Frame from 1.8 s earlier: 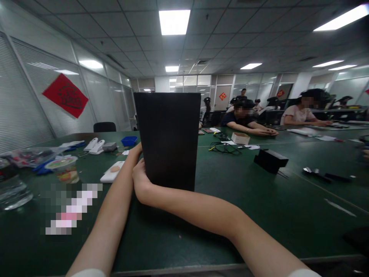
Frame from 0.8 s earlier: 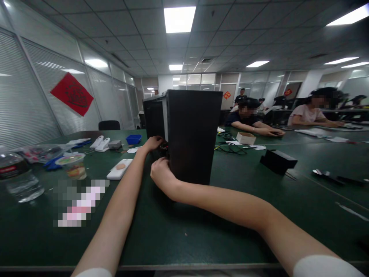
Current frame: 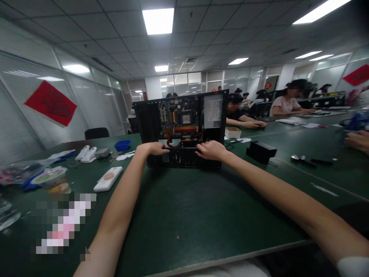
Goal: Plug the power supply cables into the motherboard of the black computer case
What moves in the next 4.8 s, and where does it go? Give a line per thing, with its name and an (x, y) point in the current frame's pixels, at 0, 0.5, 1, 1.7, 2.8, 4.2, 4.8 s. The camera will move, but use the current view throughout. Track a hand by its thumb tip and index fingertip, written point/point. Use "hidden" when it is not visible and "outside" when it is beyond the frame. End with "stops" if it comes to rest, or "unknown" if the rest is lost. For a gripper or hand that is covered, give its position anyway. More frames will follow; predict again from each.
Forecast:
multicolored power supply cable bundle: (183, 142) (183, 142) (183, 142) (183, 142) (186, 148) (187, 147) (192, 137)
left hand: (169, 152)/(165, 151) (170, 156)/(167, 155) (161, 158)/(164, 158) (163, 162)/(165, 160) (170, 167)/(170, 162) (176, 162)/(178, 150) (197, 152)/(200, 147)
right hand: (196, 152)/(200, 149) (201, 154)/(205, 152) (202, 152)/(206, 152) (202, 153)/(206, 152) (205, 153)/(212, 153) (205, 154)/(211, 152) (185, 135)/(185, 132)

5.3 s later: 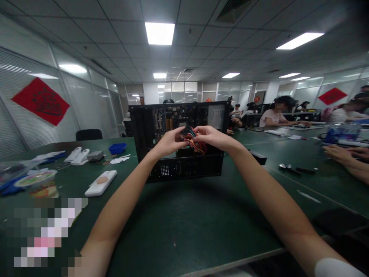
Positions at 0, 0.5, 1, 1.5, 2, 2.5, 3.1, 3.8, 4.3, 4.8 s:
multicolored power supply cable bundle: (194, 143) (194, 145) (192, 145) (191, 147) (194, 145) (196, 148) (197, 152) (194, 146) (185, 148) (183, 148)
left hand: (189, 144)/(190, 128) (188, 145)/(190, 125) (184, 145)/(187, 132) (181, 144)/(185, 131) (185, 147)/(189, 130) (189, 150)/(193, 130) (192, 155)/(198, 140) (186, 139)/(189, 127) (178, 140)/(182, 135) (180, 141)/(181, 141)
right hand: (191, 140)/(191, 137) (188, 141)/(189, 143) (186, 143)/(183, 142) (183, 142)/(182, 141) (187, 143)/(187, 143) (189, 146)/(188, 143) (194, 151)/(195, 149) (186, 136)/(181, 128) (187, 140)/(180, 134) (192, 144)/(191, 143)

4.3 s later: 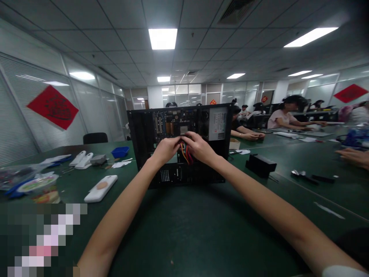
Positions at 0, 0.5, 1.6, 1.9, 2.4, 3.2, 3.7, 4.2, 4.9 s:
left hand: (179, 144)/(183, 139) (181, 145)/(183, 145) (180, 151)/(182, 150) stops
right hand: (188, 144)/(181, 138) (194, 148)/(193, 147) (194, 153)/(193, 152) (194, 153)/(193, 152) (187, 150)/(185, 148) (188, 150)/(187, 146) (188, 150)/(188, 146) (189, 150)/(188, 147) (192, 148)/(191, 149)

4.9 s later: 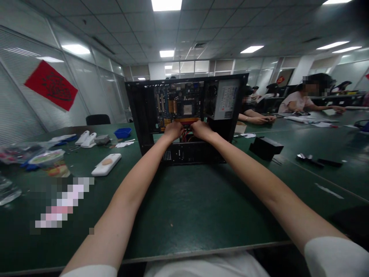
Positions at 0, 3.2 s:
left hand: (184, 130)/(183, 131) (184, 140)/(177, 148)
right hand: (194, 130)/(192, 130) (221, 170)/(218, 162)

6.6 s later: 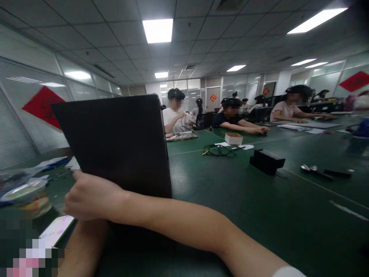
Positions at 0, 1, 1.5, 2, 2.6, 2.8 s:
black computer case: (121, 160) hidden hidden (182, 149) (180, 142) (180, 142)

